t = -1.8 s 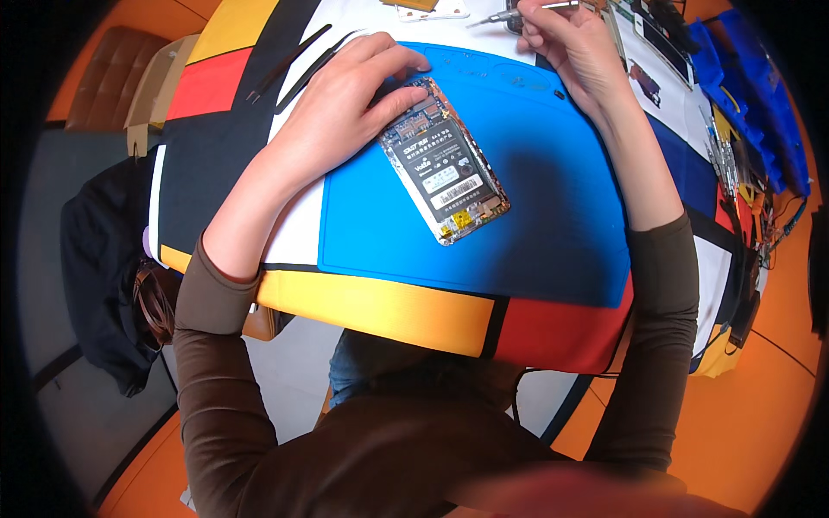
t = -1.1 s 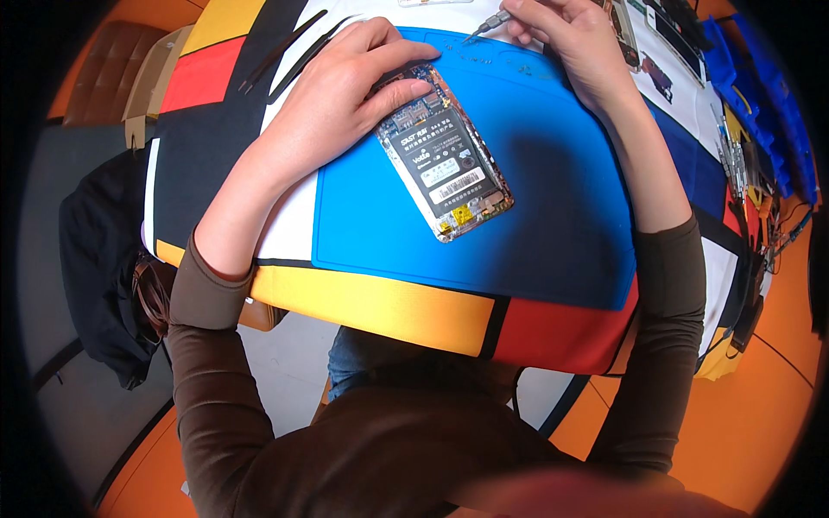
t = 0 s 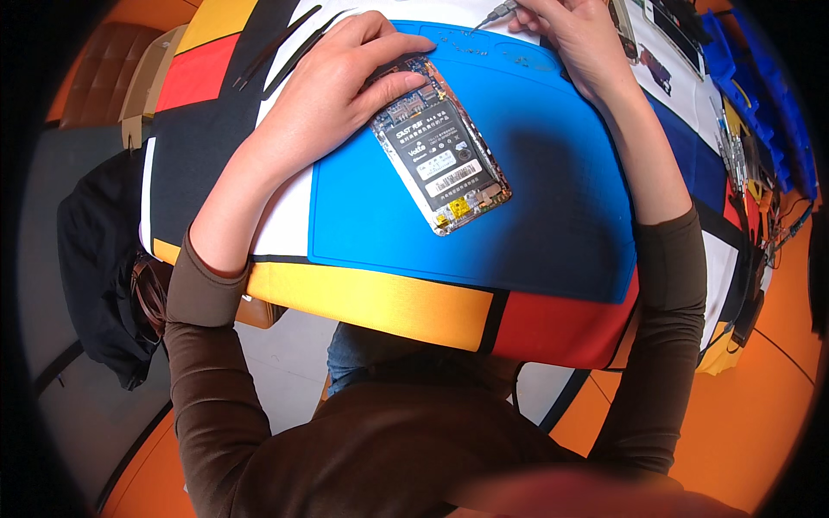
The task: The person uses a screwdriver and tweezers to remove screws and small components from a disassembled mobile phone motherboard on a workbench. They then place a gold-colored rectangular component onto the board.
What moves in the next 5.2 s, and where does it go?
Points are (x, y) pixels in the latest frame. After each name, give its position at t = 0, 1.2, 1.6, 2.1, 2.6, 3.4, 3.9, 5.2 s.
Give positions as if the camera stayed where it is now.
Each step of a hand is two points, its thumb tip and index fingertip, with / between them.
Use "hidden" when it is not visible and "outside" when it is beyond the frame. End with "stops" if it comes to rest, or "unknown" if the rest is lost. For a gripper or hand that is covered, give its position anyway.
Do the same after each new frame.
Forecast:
silver precision screwdriver: (510, 6) (510, 5) (510, 10) (529, 60) (551, 143) (537, 187) (527, 207) (524, 214)
left hand: (416, 84)/(427, 52) (433, 77)/(428, 53) (436, 80)/(428, 48) (424, 62)/(419, 48) (429, 118)/(422, 108) (425, 227)/(431, 208) (427, 232)/(439, 211) (427, 230)/(442, 209)
right hand: outside outside/(517, 1) outside/(513, 5) outside (542, 132)/(546, 135) (533, 184)/(540, 182) (523, 204)/(509, 200) (509, 214)/(498, 209)

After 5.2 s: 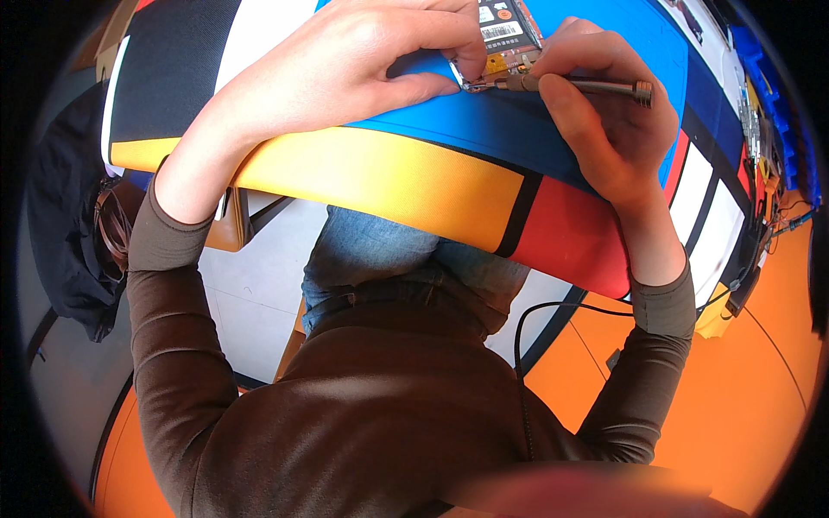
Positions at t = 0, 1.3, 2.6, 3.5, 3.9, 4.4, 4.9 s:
silver precision screwdriver: (570, 84) (513, 50) (469, 64) hidden hidden hidden hidden
left hand: (445, 93)/(465, 71) (439, 24)/(445, 5) outside outside outside outside outside
right hand: (549, 85)/(542, 71) (483, 67)/(510, 65) (474, 45)/(507, 27) (514, 53)/(467, 17) (478, 58)/(495, 52) (474, 68)/(516, 61) (499, 70)/(528, 71)

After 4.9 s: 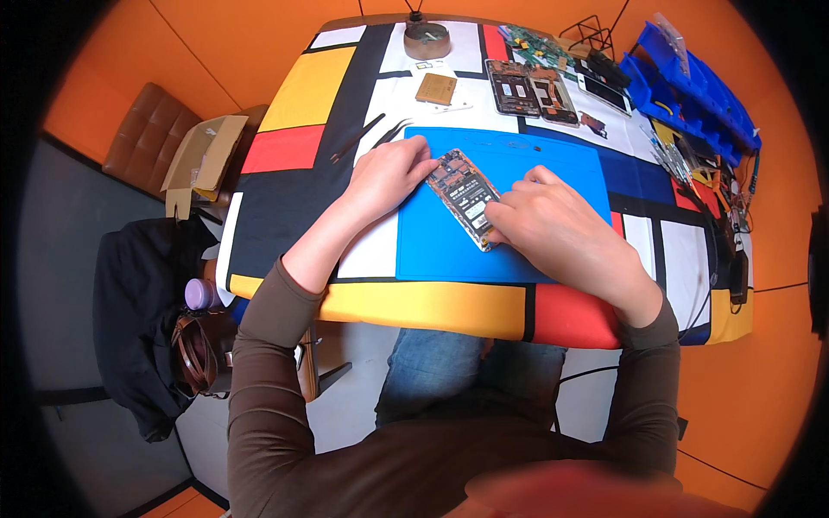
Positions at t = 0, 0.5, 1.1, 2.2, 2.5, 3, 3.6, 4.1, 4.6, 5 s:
right hand: (499, 235)/(512, 231) (493, 245)/(500, 233) (498, 239)/(504, 235) (496, 243)/(496, 238) (490, 248)/(505, 236) (509, 239)/(499, 234) (504, 232)/(505, 228) (497, 238)/(516, 222) (499, 233)/(506, 219) (496, 232)/(518, 217)

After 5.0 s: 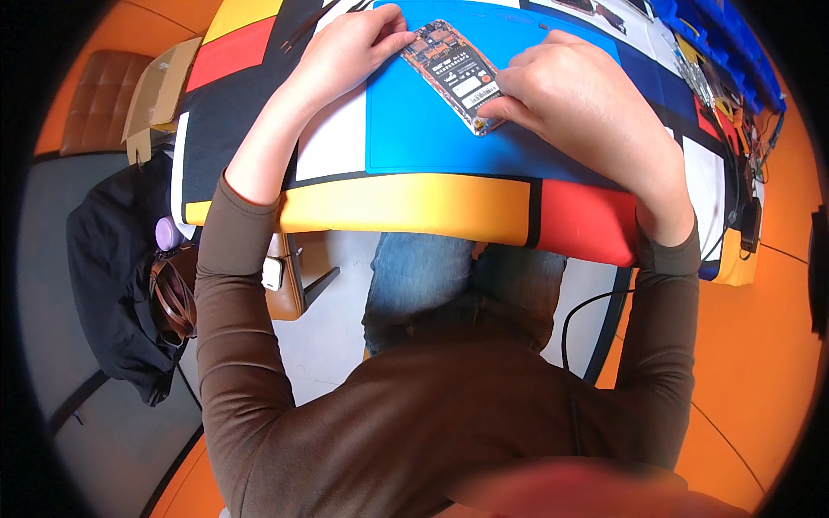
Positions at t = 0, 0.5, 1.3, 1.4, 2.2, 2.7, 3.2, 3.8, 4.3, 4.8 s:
right hand: (492, 114)/(520, 99) (506, 111)/(497, 97) (488, 126)/(509, 105) (491, 127)/(498, 99) (499, 118)/(491, 105) (487, 123)/(500, 106) outside outside outside outside

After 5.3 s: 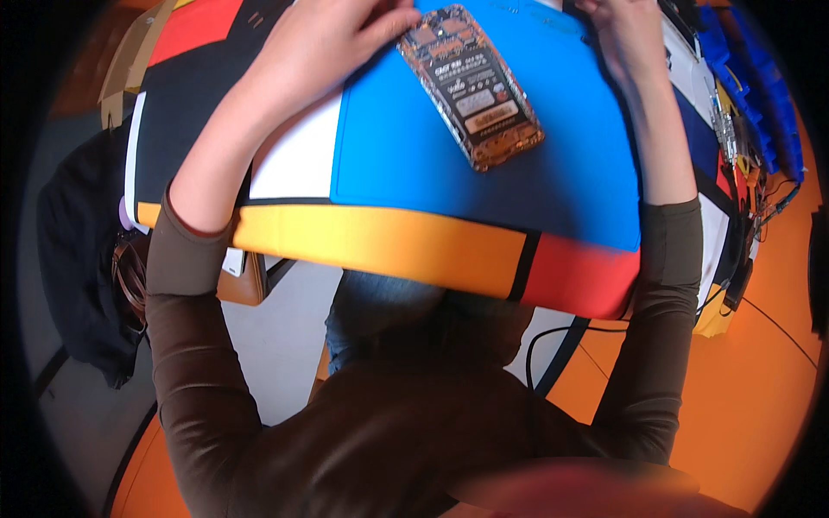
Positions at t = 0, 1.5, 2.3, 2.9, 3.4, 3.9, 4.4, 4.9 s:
silver precision screwdriver: hidden (538, 96) (541, 97) (543, 99) (542, 134) (511, 114) (489, 120) (515, 104)
left hand: (412, 17)/(392, 16) (445, 138)/(462, 118) (455, 137)/(475, 120) (445, 135)/(465, 120) (450, 133)/(479, 115) (463, 127)/(493, 96) (421, 8)/(408, 0) (418, 6)/(399, 2)
right hand: outside (552, 83)/(544, 85) (557, 85)/(549, 87) (554, 90)/(546, 89) (523, 142)/(513, 117) (497, 125)/(489, 108) (498, 104)/(540, 92) (526, 114)/(511, 78)

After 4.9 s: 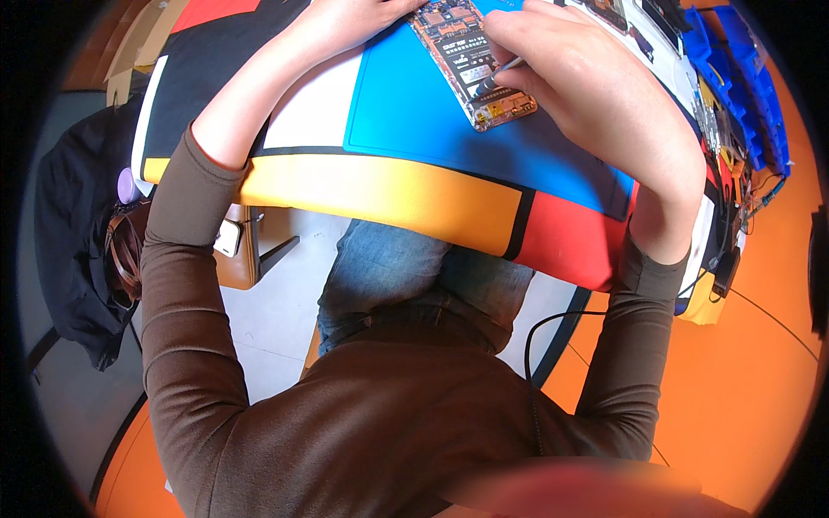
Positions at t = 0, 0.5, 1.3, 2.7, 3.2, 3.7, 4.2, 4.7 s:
silver precision screwdriver: (508, 66) (473, 102) hidden (489, 99) hidden hidden hidden (501, 80)
left hand: outside (427, 3)/(419, 0) (424, 3)/(415, 3) (423, 4)/(415, 7) (424, 5)/(418, 4) (425, 6)/(418, 3) (433, 15)/(430, 1) (431, 8)/outside
right hand: (517, 74)/(504, 46) (492, 80)/(494, 72) (478, 98)/(506, 83) (502, 91)/(505, 65) (500, 90)/(502, 79) (498, 103)/(481, 76) (487, 91)/(508, 81) (502, 82)/(513, 65)

